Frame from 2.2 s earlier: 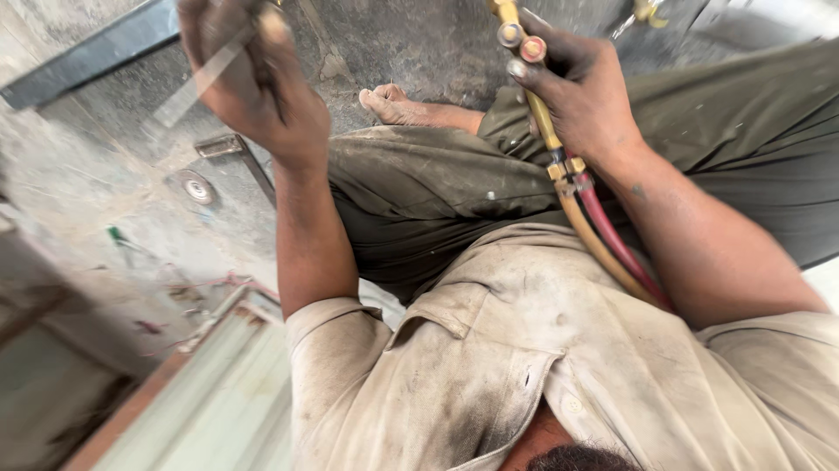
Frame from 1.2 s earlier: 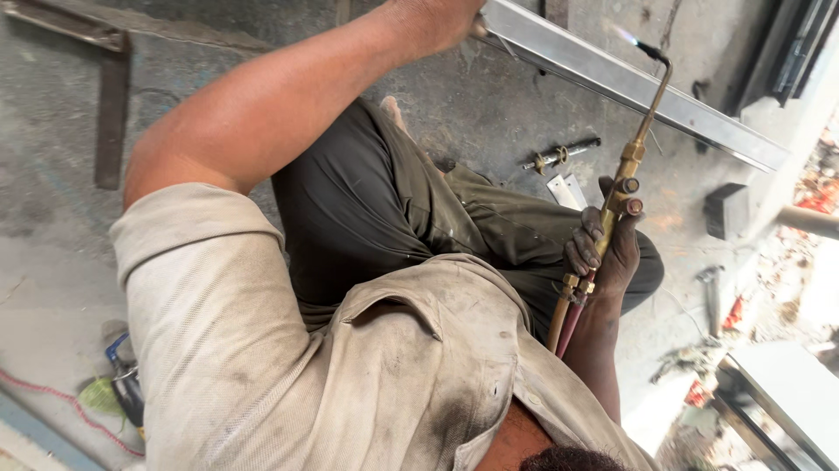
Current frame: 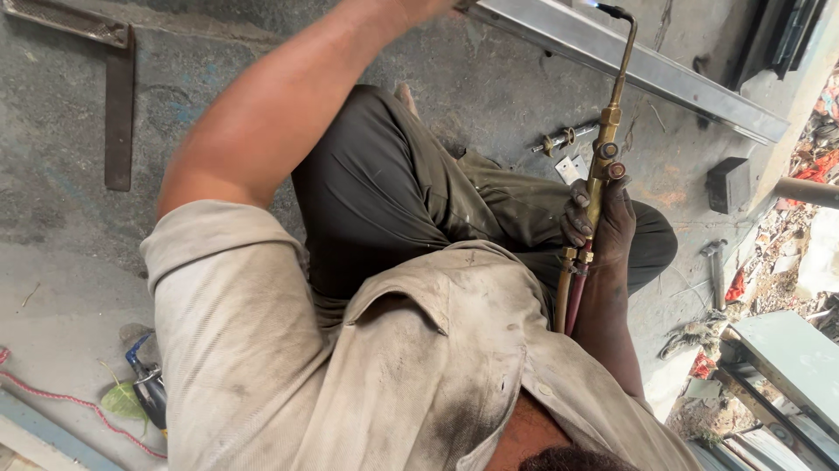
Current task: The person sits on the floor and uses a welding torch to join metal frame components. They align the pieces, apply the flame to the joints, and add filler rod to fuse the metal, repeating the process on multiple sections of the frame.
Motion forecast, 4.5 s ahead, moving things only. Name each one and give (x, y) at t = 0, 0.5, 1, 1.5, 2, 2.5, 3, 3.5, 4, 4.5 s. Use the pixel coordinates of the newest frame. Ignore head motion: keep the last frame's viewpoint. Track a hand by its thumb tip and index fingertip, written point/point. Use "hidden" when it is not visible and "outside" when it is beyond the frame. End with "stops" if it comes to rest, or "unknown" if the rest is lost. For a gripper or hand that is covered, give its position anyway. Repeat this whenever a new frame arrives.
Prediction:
brass welding torch: (604, 150) (491, 150) (469, 130) stops
right hand: (628, 180)/(598, 165) (496, 188)/(501, 141) (475, 171)/(482, 117) (472, 171)/(481, 122) (473, 170)/(481, 119) (472, 170)/(482, 121) stops

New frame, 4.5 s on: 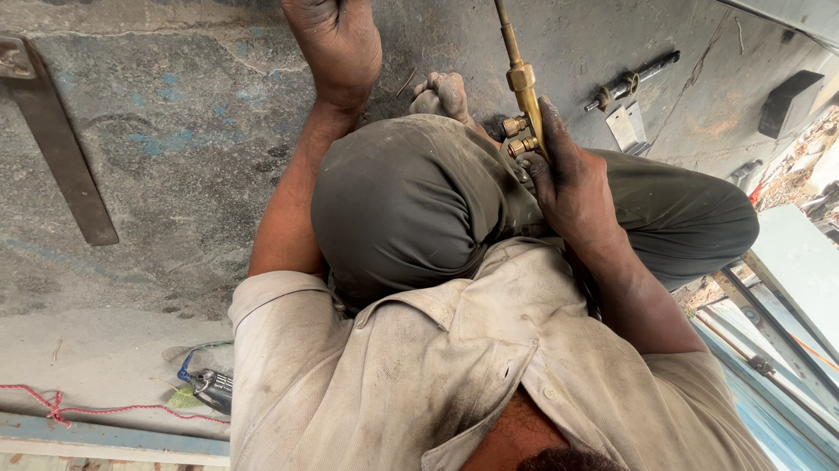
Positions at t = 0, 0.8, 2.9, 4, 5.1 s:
brass welding torch: (528, 110) (529, 109) (656, 68) (627, 66) (622, 54)
thin filler rod: hidden (176, 9) hidden (603, 109) (610, 104)
left hand: outside/(360, 18) outside/(320, 15) unknown
right hand: (526, 158)/(545, 100) (526, 156)/(546, 98) (637, 103)/(661, 66) (612, 97)/(636, 43) (609, 88)/(631, 33)

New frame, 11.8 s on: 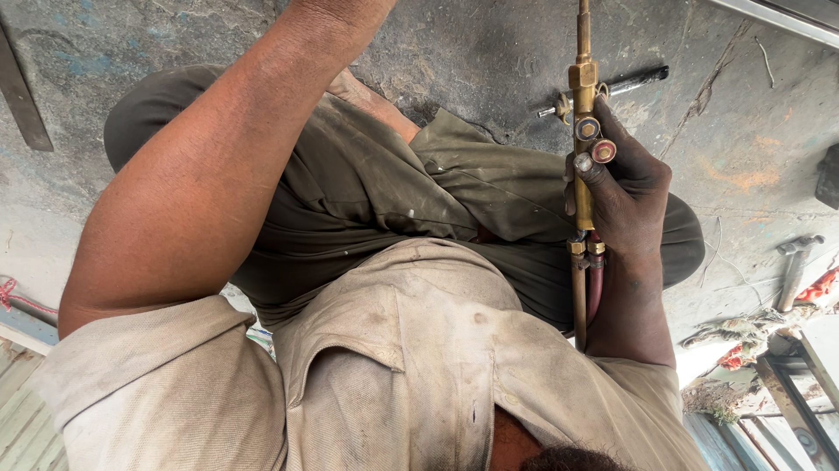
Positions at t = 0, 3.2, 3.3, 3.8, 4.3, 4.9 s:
brass welding torch: (583, 124) (582, 123) (582, 123) (578, 124) (646, 130) (543, 114)
right hand: (578, 156)/(599, 102) (577, 156)/(597, 103) (576, 156)/(596, 103) (574, 160)/(595, 107) (610, 164)/(660, 115) (524, 145)/(541, 114)

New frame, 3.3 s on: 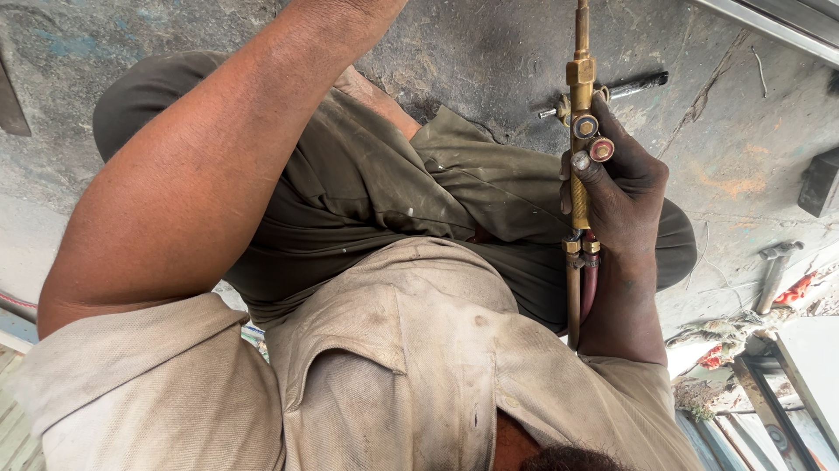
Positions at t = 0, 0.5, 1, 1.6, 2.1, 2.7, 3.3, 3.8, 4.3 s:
brass welding torch: (582, 120) (578, 122) (665, 145) (512, 145) (513, 232) (456, 277) (588, 229) (745, 262) (655, 240)
thin filler rod: hidden hidden hidden (521, 85) (557, 142) (547, 171) (524, 117) outside outside
long metal channel with welded tabs: (780, 24) (780, 24) (780, 24) (780, 24) (780, 24) (780, 24) (780, 24) outside outside
right hand: (576, 153)/(596, 100) (574, 157)/(595, 104) (610, 162)/(660, 112) (524, 142)/(541, 111) (548, 205)/(593, 151) (543, 235)/(590, 210) (607, 182)/(624, 183) (705, 242)/(713, 244) (622, 223)/(633, 224)

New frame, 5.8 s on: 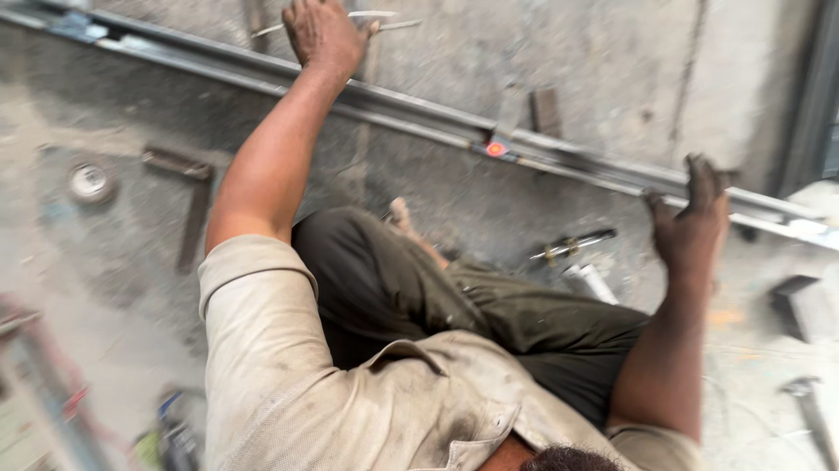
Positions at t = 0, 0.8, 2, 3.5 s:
thin filler rod: (347, 17) hidden (77, 373) hidden
long metal channel with welded tabs: (492, 136) (502, 163) (515, 191) (488, 152)
long plain metal channel: hidden outside (323, 137) hidden
left hand: (384, 20)/outside (173, 172)/(171, 157) (104, 411)/(104, 361) unknown
right hand: (645, 196)/(687, 162) (483, 175)/(485, 159) (282, 203)/(327, 161) (536, 166)/(530, 165)

